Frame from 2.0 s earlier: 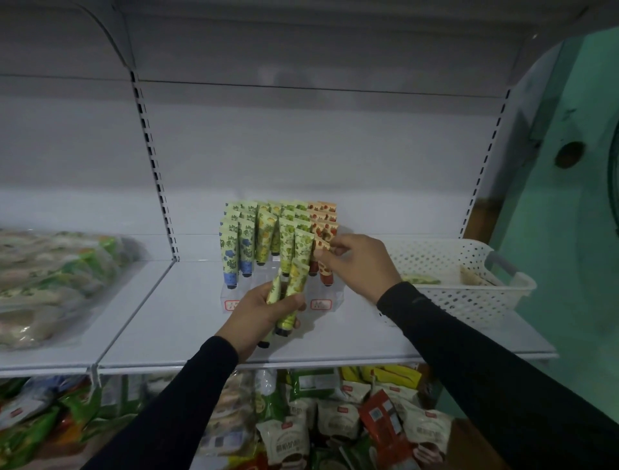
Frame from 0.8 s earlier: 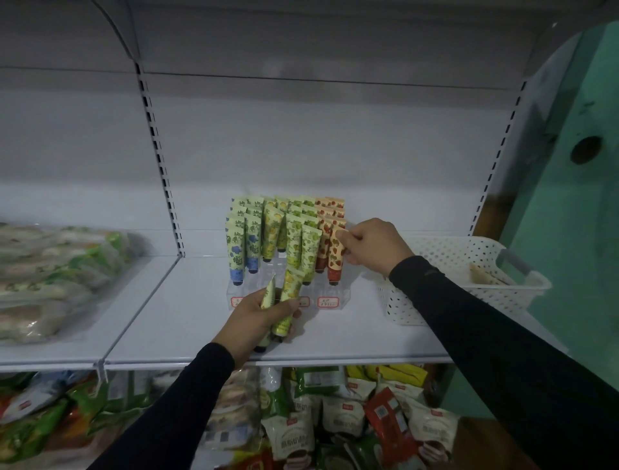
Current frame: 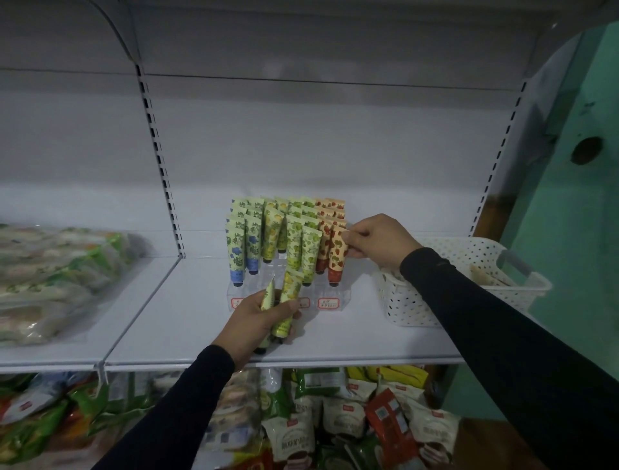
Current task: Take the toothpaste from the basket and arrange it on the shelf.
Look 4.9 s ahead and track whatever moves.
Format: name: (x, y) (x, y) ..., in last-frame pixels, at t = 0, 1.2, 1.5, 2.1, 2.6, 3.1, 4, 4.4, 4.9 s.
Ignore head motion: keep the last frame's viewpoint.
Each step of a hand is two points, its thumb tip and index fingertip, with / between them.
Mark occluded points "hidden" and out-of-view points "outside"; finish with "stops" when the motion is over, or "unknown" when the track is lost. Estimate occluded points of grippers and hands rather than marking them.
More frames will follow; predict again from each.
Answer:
yellow patterned tube: (286, 303) (294, 287) (296, 255) (288, 214) (297, 190) (289, 194) (293, 192) (287, 194) (281, 196)
yellow patterned tube: (266, 312) (267, 302) (233, 301) (213, 198) (245, 164) (233, 169) (250, 171) (243, 175) (244, 176)
left hand: (295, 301)/(295, 304) (302, 288)/(304, 288) (264, 280)/(267, 291) (239, 204)/(222, 213) (260, 172)/(253, 168) (241, 180)/(242, 157) (278, 197)/(245, 171) (268, 194)/(239, 173) (262, 194)/(240, 180)
right hand: (344, 235)/(349, 248) (308, 259)/(306, 263) (313, 225)/(310, 229) (303, 183)/(300, 197) (314, 160)/(311, 173) (304, 165)/(302, 174) (309, 164)/(306, 173) (302, 167)/(298, 176) (293, 167)/(292, 180)

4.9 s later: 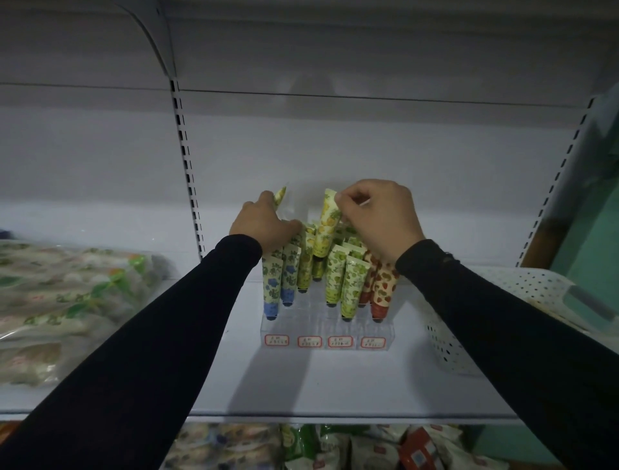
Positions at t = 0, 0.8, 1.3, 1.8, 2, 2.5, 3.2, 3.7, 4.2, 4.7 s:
yellow patterned tube: (326, 224) (325, 227) (320, 257) stops
right hand: (342, 193)/(339, 206) (335, 196)/(335, 207) (326, 227)/(339, 242) (326, 227)/(336, 240) (325, 228)/(334, 239) (325, 230)/(333, 240) (322, 230)/(339, 239) (324, 226)/(341, 235) (323, 225)/(337, 236) (323, 230)/(337, 242)

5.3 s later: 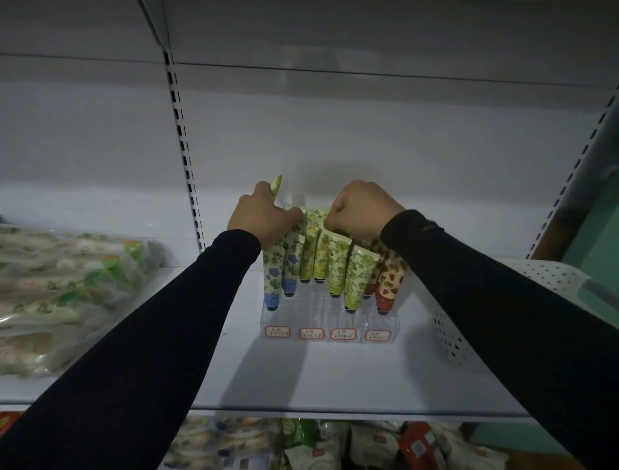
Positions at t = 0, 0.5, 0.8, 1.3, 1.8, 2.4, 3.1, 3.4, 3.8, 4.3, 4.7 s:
yellow patterned tube: (322, 252) (321, 250) (322, 250) (321, 251) (323, 268) stops
yellow patterned tube: (276, 186) (275, 186) (275, 186) (274, 187) (273, 189) (273, 189) (293, 164) (314, 213) (332, 237) (312, 255) (309, 260)
left hand: (298, 207)/(275, 196) (298, 207)/(275, 195) (298, 206)/(274, 195) (298, 206)/(273, 195) (298, 207)/(272, 197) (299, 207)/(272, 198) (295, 178)/(296, 172) (315, 224)/(324, 222) (237, 235)/(238, 231) (274, 341)/(252, 317) (273, 340)/(247, 323)
right hand: (329, 219)/(341, 224) (330, 222)/(342, 230) (327, 221)/(344, 229) (320, 217)/(341, 231) (335, 235)/(356, 248) (341, 237)/(364, 241) (344, 169)/(341, 188) (340, 184)/(332, 192) (347, 193)/(343, 209) (323, 219)/(341, 243) (317, 225)/(341, 250)

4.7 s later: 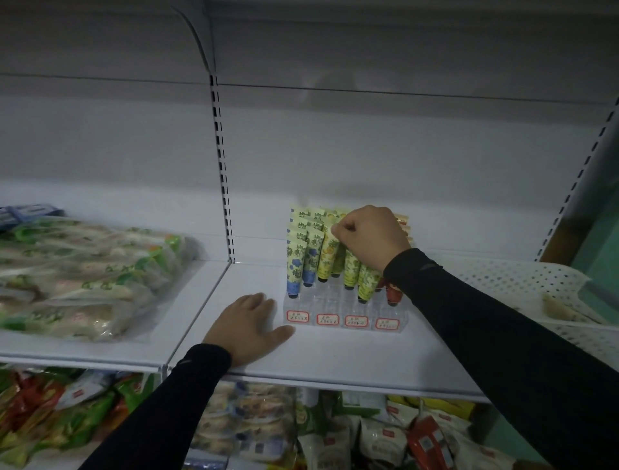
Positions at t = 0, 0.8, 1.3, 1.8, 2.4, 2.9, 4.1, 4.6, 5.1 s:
left hand: (293, 322)/(270, 309) (293, 322)/(272, 307) (294, 322)/(272, 306) (295, 322)/(272, 308) (293, 321)/(271, 305) (289, 315)/(271, 309) (522, 320)/(497, 277) (511, 325)/(500, 298) (503, 335)/(507, 307)
right hand: (335, 222)/(356, 244) (327, 229)/(342, 248) (327, 230)/(348, 248) (329, 223)/(342, 243) (329, 230)/(342, 247) (346, 211)/(359, 234) (528, 304)/(517, 283) (541, 327)/(514, 319) (533, 299)/(517, 296)

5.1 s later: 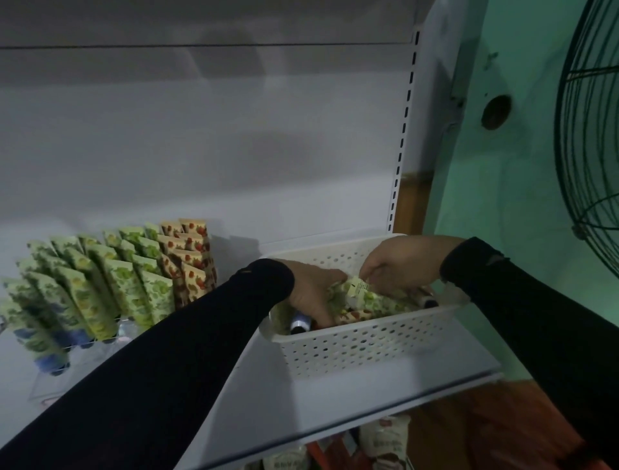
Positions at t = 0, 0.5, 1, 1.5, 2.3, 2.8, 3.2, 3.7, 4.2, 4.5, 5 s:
green leaf-patterned tube: hidden (371, 279) (400, 262) (385, 228) (221, 285) (109, 332) (80, 336) (99, 316) (115, 314) stops
bunch of red, blue and pale green tubes: (327, 310) (332, 299) (336, 267) (305, 225) (92, 318) outside outside outside outside stops
left hand: (337, 339)/(351, 296) (340, 320)/(344, 287) (349, 284)/(329, 255) (344, 213)/(326, 224) (135, 308)/(134, 301) outside outside outside outside outside outside
right hand: (368, 284)/(358, 281) (366, 316)/(360, 277) (359, 236)/(371, 230) (345, 173)/(359, 178) (179, 184)/(180, 244) (111, 286)/(122, 290) (73, 294)/(111, 296) (97, 269)/(108, 274) (106, 276)/(122, 283) (105, 275)/(123, 281) (108, 270)/(129, 282)

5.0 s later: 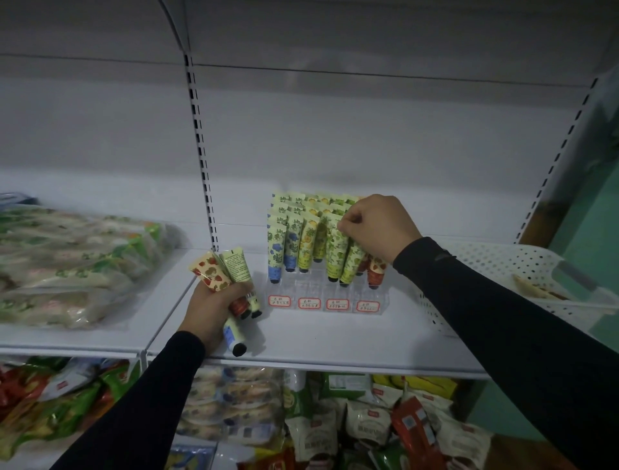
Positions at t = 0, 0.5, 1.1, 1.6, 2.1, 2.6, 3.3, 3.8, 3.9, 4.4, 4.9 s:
right hand: (340, 218)/(344, 230) (341, 217)/(347, 231) (338, 217)/(345, 228) (333, 224)/(336, 230) (338, 222)/(346, 234) (339, 221)/(354, 235) (345, 222)/(360, 230) (345, 224)/(358, 228) (344, 224)/(359, 228) (355, 204)/(369, 219) (362, 227)/(386, 242)

